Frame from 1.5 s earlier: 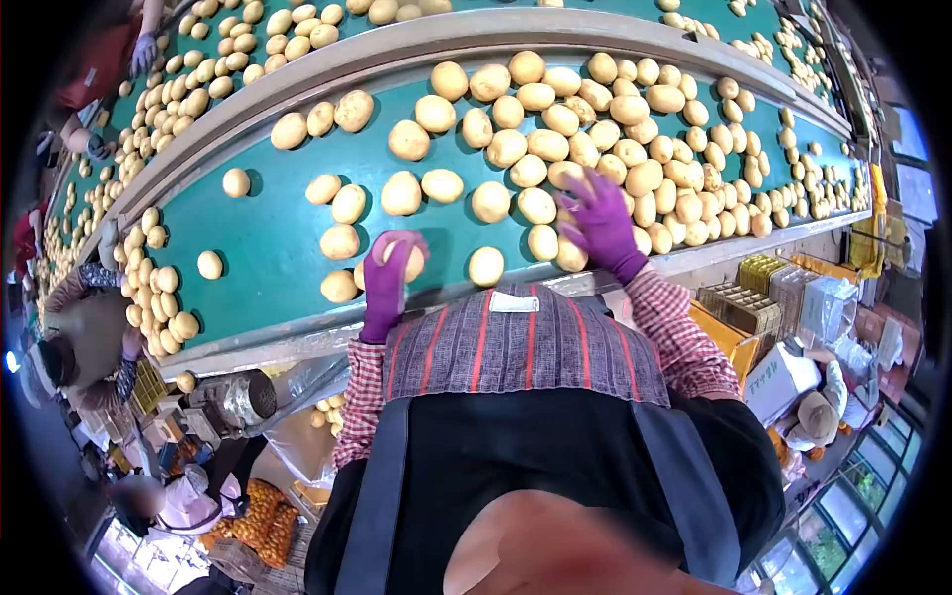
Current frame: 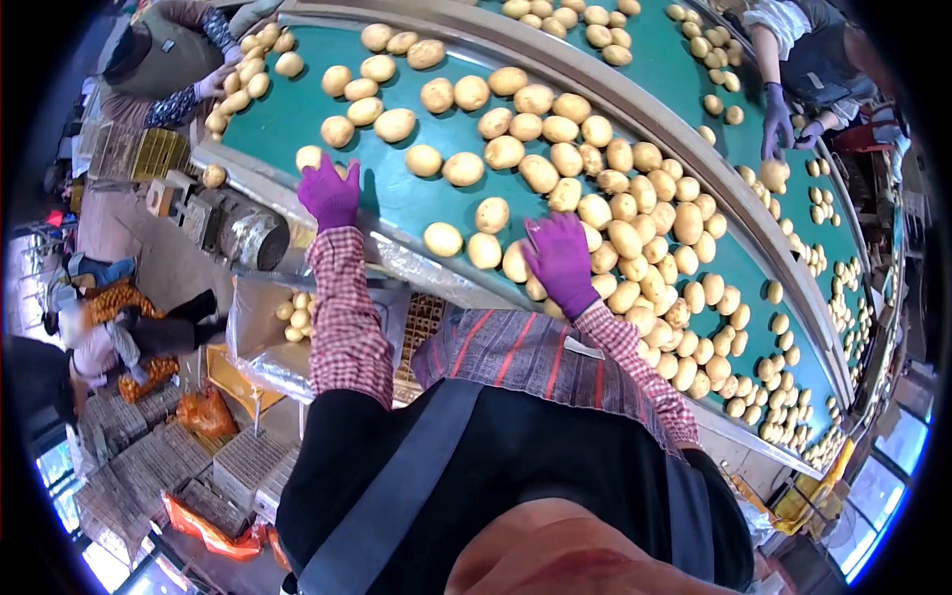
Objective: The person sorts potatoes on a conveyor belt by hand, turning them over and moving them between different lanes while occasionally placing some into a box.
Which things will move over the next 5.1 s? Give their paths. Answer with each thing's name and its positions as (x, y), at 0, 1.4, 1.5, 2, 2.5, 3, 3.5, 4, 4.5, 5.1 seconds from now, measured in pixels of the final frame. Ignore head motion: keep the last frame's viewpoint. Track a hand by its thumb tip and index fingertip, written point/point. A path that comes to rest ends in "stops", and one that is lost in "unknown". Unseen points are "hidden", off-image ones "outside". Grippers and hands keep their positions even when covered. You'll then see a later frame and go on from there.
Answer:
large yellow potato: hidden (721, 252) (710, 215) (750, 281) hidden hidden hidden hidden hidden hidden
small yellow potato: hidden hidden (682, 217) (707, 243) (711, 250) hidden hidden hidden hidden hidden
left hand: (356, 163)/(325, 155) (671, 239)/(676, 224) (682, 274)/(686, 253) (708, 262)/(716, 234) (719, 267)/(722, 243) (731, 267)/(723, 239) (701, 365)/(708, 347) (766, 408)/(768, 394) (753, 368)/(752, 355) (776, 306)/(775, 299)
right hand: (522, 244)/(526, 222) (732, 247)/(741, 235) (704, 219)/(715, 205) (758, 286)/(751, 268) (710, 358)/(722, 342) (755, 383)/(762, 376) (728, 386)/(729, 376) (770, 396)/(776, 383) (804, 397)/(813, 386) (805, 416)/(806, 413)

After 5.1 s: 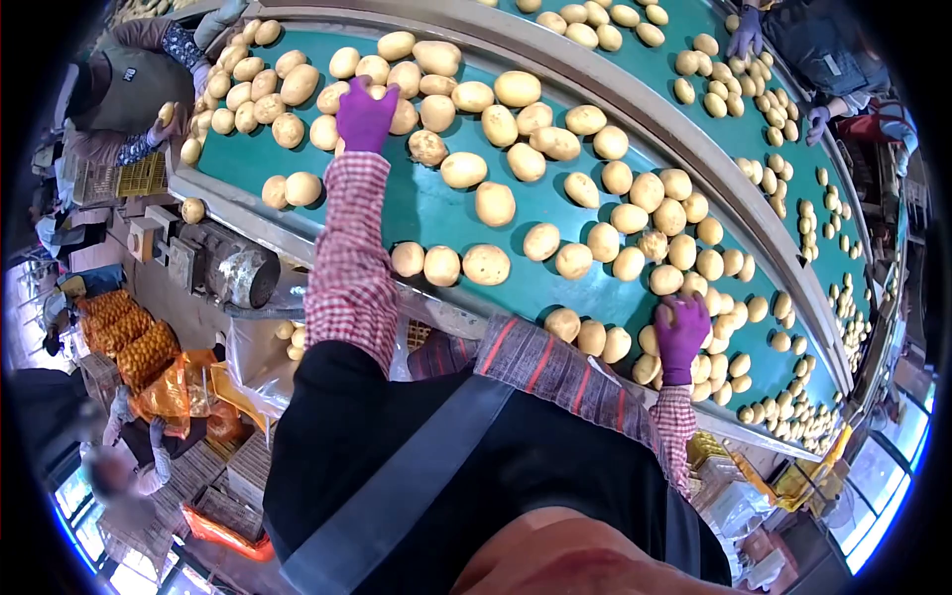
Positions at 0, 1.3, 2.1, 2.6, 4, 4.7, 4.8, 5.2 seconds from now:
yellow potato: hidden (586, 265) (695, 300) hidden hidden hidden hidden hidden
left hand: (393, 88)/(371, 79) (617, 283)/(603, 263) (705, 309)/(693, 279) (678, 363)/(667, 349) (795, 306)/(804, 286) (759, 416)/(758, 407) (777, 407)/(776, 398) (820, 362)/(824, 349)
right hand: (665, 306)/(667, 298) (721, 332)/(725, 318) (770, 352)/(781, 336) (728, 390)/(732, 373) (787, 405)/(790, 398) (786, 439)/(792, 425) (790, 435)/(795, 423) (815, 427)/(822, 417)

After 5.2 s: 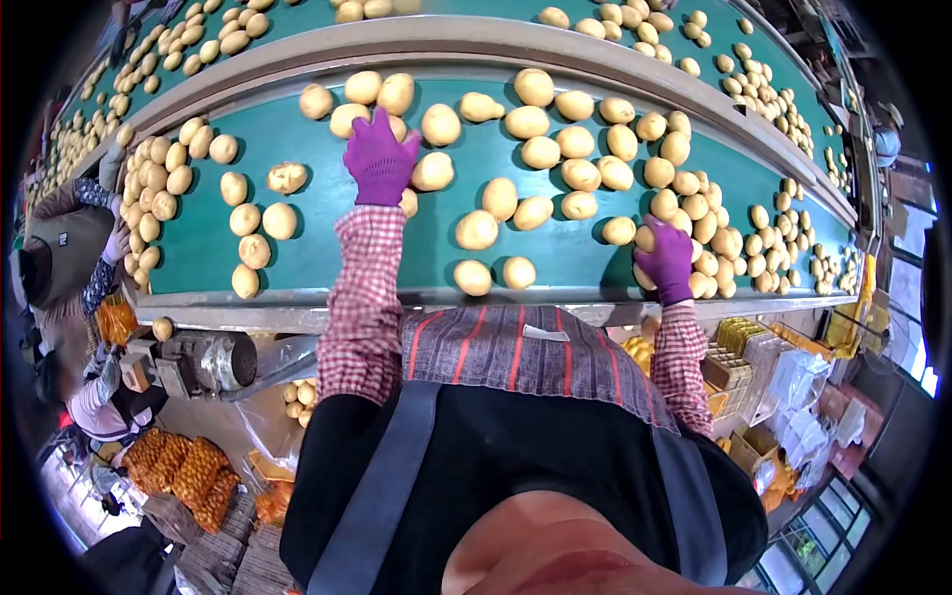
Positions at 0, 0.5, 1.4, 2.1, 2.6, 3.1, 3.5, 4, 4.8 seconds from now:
oval yellow potato: (431, 171) (401, 229) hidden hidden hidden hidden hidden hidden hidden
yellow potato: hidden hidden hidden hidden (730, 284) (616, 407) hidden hidden hidden
left hand: (419, 135)/(386, 115) (380, 223)/(399, 196) (666, 248)/(662, 216) (688, 228)/(683, 200) (735, 284)/(736, 258) (616, 397)/(596, 389) (736, 293)/(738, 281) (781, 265)/(778, 252) (650, 428)/(625, 448)
right hand: (638, 244)/(642, 220) (549, 180)/(536, 153) (685, 248)/(683, 229) (690, 275)/(693, 253) (718, 192)/(721, 174) (753, 300)/(757, 277) (756, 288)/(752, 279) (796, 274)/(799, 260) (787, 312)/(787, 303)

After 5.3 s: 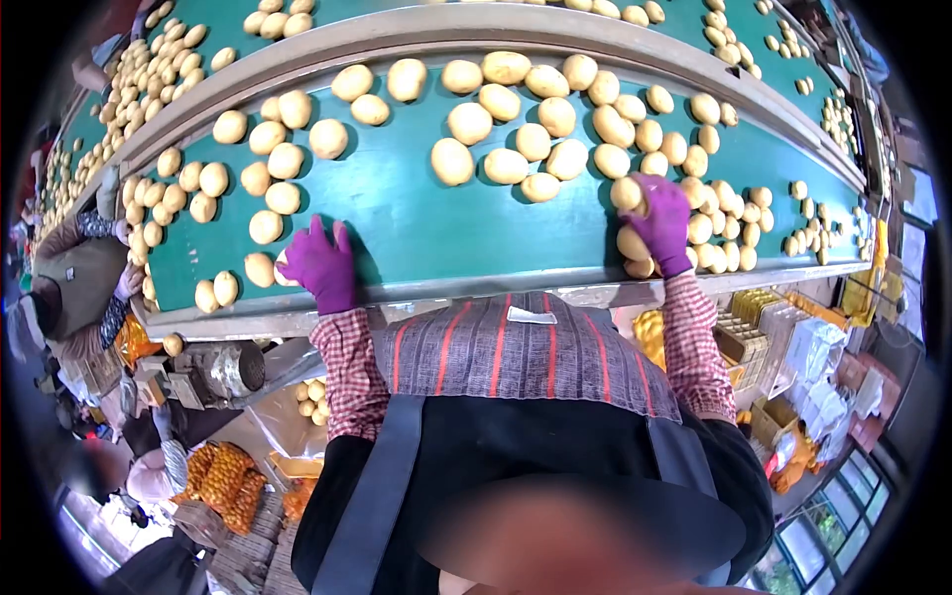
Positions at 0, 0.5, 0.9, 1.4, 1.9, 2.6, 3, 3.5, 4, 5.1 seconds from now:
yellow potato: (289, 268) (435, 213) (378, 344) hidden hidden hidden hidden hidden hidden hidden
yellow potato: (626, 193) (533, 205) (561, 269) hidden hidden hidden hidden hidden hidden hidden
left hand: (336, 227)/(311, 222) (486, 216)/(463, 188) (396, 331)/(376, 318) (541, 253)/(516, 236) (722, 236)/(717, 203) (515, 424)/(498, 444) (711, 240)/(693, 221) (793, 209)/(792, 190) (795, 208)/(797, 183) (841, 255)/(845, 231)
right hand: (626, 208)/(633, 177) (523, 226)/(523, 190) (574, 282)/(565, 250) (701, 252)/(704, 233) (670, 130)/(673, 96) (704, 262)/(702, 230) (771, 208)/(771, 196) (789, 269)/(792, 245) (836, 197)/(840, 184) (855, 266)/(855, 255)

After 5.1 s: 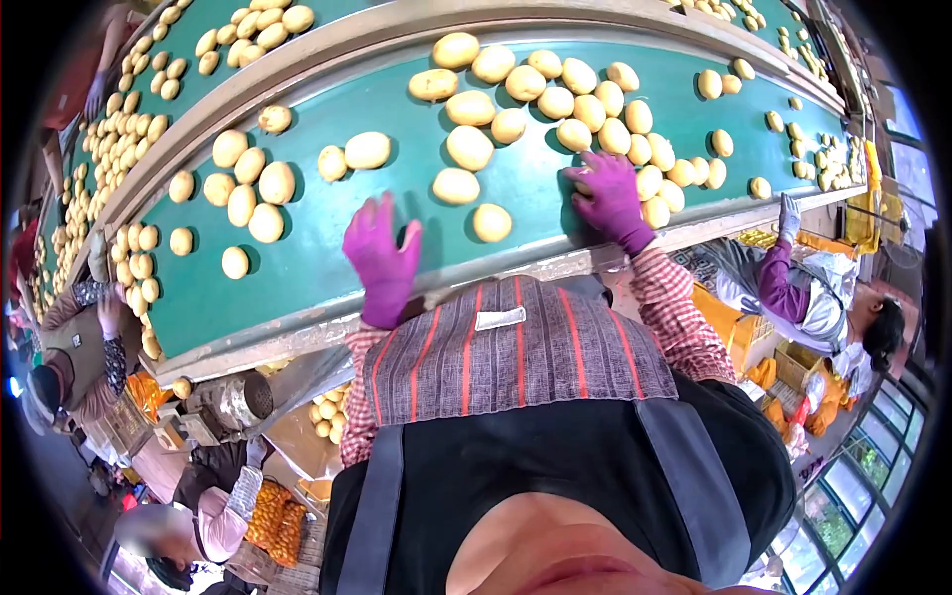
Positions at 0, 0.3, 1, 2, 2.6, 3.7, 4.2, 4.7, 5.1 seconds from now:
yellow potato: hidden hidden (611, 155) (454, 449) hidden hidden hidden hidden hidden
left hand: (418, 224)/(391, 195) (543, 250)/(540, 213) (607, 164)/(583, 131) (477, 450)/(460, 452) (734, 197)/(722, 165) (704, 79)/(684, 49) (629, 314)/(595, 321) (893, 197)/(896, 163) (829, 159)/(815, 122)
right hand: (576, 193)/(569, 177) (577, 62)/(568, 29) (661, 78)/(644, 60) (695, 195)/(679, 180) (738, 170)/(734, 156) (738, 105)/(739, 86) (822, 204)/(824, 184) (848, 213)/(853, 189) (870, 125)/(876, 107)

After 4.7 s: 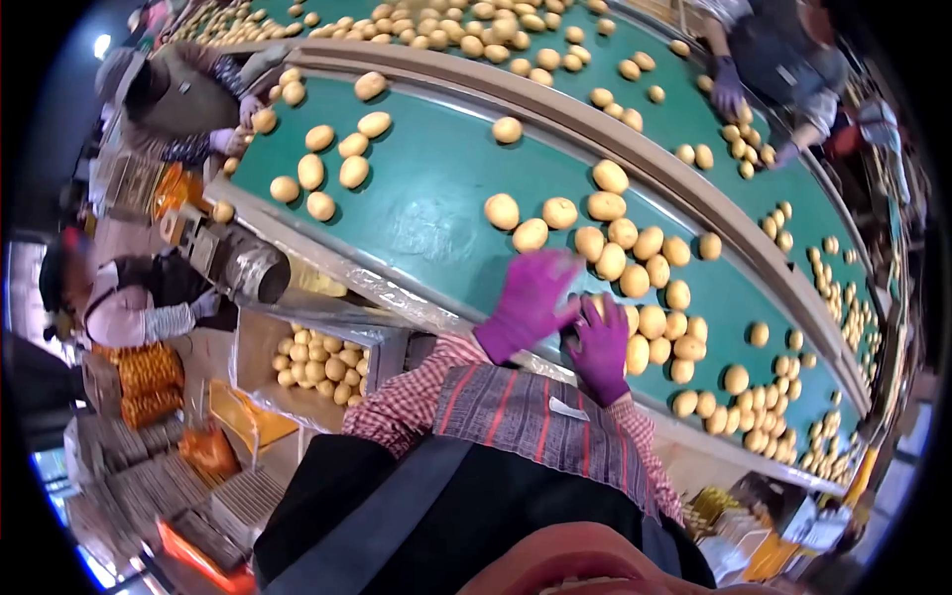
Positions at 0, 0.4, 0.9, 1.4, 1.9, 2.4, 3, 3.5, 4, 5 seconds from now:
yellow potato: hidden hidden hidden (645, 315) (699, 321) (384, 415) hidden hidden hidden hidden
left hand: (579, 303)/(579, 260) (503, 253)/(480, 215) (507, 207)/(479, 171) (613, 285)/(616, 248) (694, 324)/(684, 294) (400, 400)/(381, 401) (711, 377)/(719, 351) (710, 375)/(720, 335) (761, 327)/(751, 307) (781, 376)/(783, 355)
right hand: (568, 340)/(571, 311) (654, 266)/(672, 246) (567, 283)/(576, 241) (633, 311)/(653, 283) (708, 318)/(713, 294) (779, 350)/(785, 327) (733, 372)/(748, 344) (757, 421)/(780, 391) (742, 318)/(743, 299) (819, 408)/(838, 384)

